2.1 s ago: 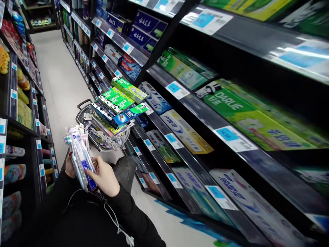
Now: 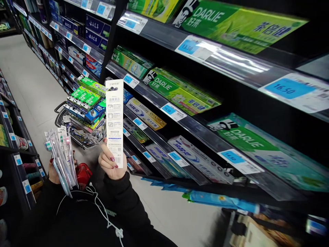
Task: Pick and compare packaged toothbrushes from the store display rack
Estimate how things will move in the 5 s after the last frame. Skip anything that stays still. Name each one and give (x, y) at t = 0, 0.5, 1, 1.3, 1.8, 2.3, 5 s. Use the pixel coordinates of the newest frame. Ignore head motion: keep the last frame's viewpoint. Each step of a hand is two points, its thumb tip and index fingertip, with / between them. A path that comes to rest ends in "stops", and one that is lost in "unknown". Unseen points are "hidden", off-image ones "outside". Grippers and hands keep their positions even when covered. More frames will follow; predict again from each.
bunch of packaged toothbrushes: (61, 159) (60, 159) (44, 160) (38, 160) (64, 158) (68, 166) hidden
blue-and-white toothbrush pack: (115, 123) (94, 138) (67, 128) hidden hidden hidden hidden
left hand: (52, 159)/(70, 146) (50, 158)/(67, 145) (33, 162)/(47, 148) (27, 164)/(42, 148) (58, 158)/(65, 155) (60, 164)/(79, 152) unknown
right hand: (112, 146)/(108, 143) (101, 154)/(101, 144) (69, 137)/(68, 135) (52, 120)/(57, 122) (74, 155)/(73, 157) (97, 155)/(95, 161) (97, 155)/(96, 151)

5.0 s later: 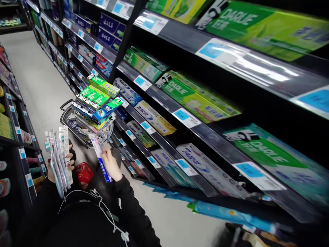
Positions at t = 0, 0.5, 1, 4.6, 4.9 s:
bunch of packaged toothbrushes: hidden hidden (55, 154) (56, 158) (70, 156)
pink toothbrush pack: (101, 158) (71, 120) hidden hidden hidden
right hand: (103, 155)/(101, 151) (71, 126)/(71, 123) (64, 145)/(64, 146) (66, 146)/(65, 146) (79, 159)/(77, 156)

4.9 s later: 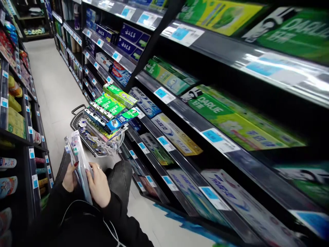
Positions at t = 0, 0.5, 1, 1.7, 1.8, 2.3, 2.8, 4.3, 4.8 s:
bunch of packaged toothbrushes: (79, 165) (90, 173) (96, 178) (88, 181) (86, 181) (82, 183) (81, 182) (57, 161) (78, 161)
blue toothbrush pack: hidden hidden hidden (134, 180) (146, 186) (200, 223) (204, 207) hidden hidden
left hand: (78, 162)/(78, 158) (88, 170)/(92, 166) (95, 177)/(101, 171) (89, 180)/(95, 171) (86, 180)/(93, 170) (82, 181)/(87, 168) (81, 179)/(87, 170) (58, 159)/(60, 152) (82, 162)/(83, 155)
right hand: (88, 170)/(86, 166) (103, 177)/(98, 176) (112, 187)/(107, 188) (143, 209)/(133, 203) (153, 220)/(142, 213) (181, 243)/(173, 241) (187, 219)/(182, 223) unknown

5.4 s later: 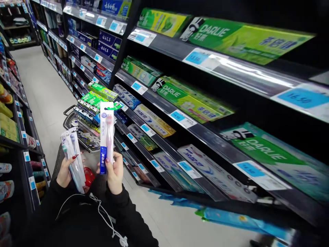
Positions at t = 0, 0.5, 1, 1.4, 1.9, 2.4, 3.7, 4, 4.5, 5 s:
bunch of packaged toothbrushes: (73, 159) (72, 160) (72, 158) (72, 159) (72, 159) (57, 155) (82, 158) (78, 158) (73, 159) (72, 158)
pink toothbrush pack: (106, 138) (119, 137) (123, 129) (123, 122) (123, 134) hidden hidden hidden hidden hidden
blue toothbrush pack: hidden hidden hidden hidden hidden hidden (96, 145) (110, 143) (129, 145) (111, 138)
left hand: (77, 156)/(77, 151) (76, 158)/(76, 153) (76, 157)/(76, 152) (76, 157)/(75, 151) (75, 157)/(75, 150) (60, 153)/(60, 149) (86, 154)/(86, 146) (83, 155)/(83, 147) (78, 154)/(78, 147) (77, 154)/(77, 147)
right hand: (107, 158)/(109, 156) (121, 154)/(118, 153) (125, 146)/(120, 146) (120, 140)/(117, 140) (117, 155)/(111, 155) unknown

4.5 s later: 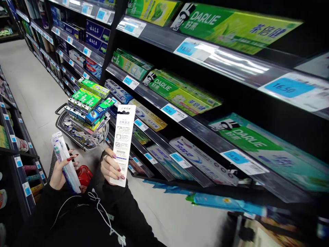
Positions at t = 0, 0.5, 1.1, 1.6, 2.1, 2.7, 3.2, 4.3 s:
bunch of packaged toothbrushes: (66, 163) (65, 162) (65, 163) (56, 163) (43, 164) (69, 164) (69, 175) (63, 183)
blue toothbrush pack: (122, 144) (104, 139) (109, 134) (80, 154) hidden hidden hidden hidden
blue-and-white toothbrush pack: hidden hidden hidden hidden hidden hidden (91, 163) (125, 164)
left hand: (71, 158)/(71, 150) (70, 158)/(70, 150) (70, 158)/(70, 150) (60, 157)/(60, 151) (45, 156)/(45, 153) (71, 157)/(70, 148) (71, 168)/(70, 151) (67, 174)/(67, 161)
right hand: (114, 151)/(113, 158) (111, 147)/(109, 152) (115, 137)/(113, 143) (79, 151)/(80, 148) (52, 133)/(52, 136) (71, 164)/(69, 164) (97, 173)/(95, 178) (132, 176)/(126, 179)

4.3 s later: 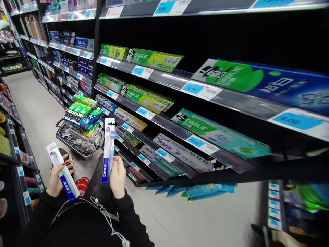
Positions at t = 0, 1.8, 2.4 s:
bunch of packaged toothbrushes: (62, 172) (63, 168) (57, 163)
blue-and-white toothbrush pack: (108, 150) (87, 159) (89, 160)
left hand: (66, 164)/(66, 155) (62, 158)/(65, 163) (50, 150)/(63, 146)
right hand: (114, 158)/(111, 162) (88, 161)/(87, 165) (89, 164)/(88, 167)

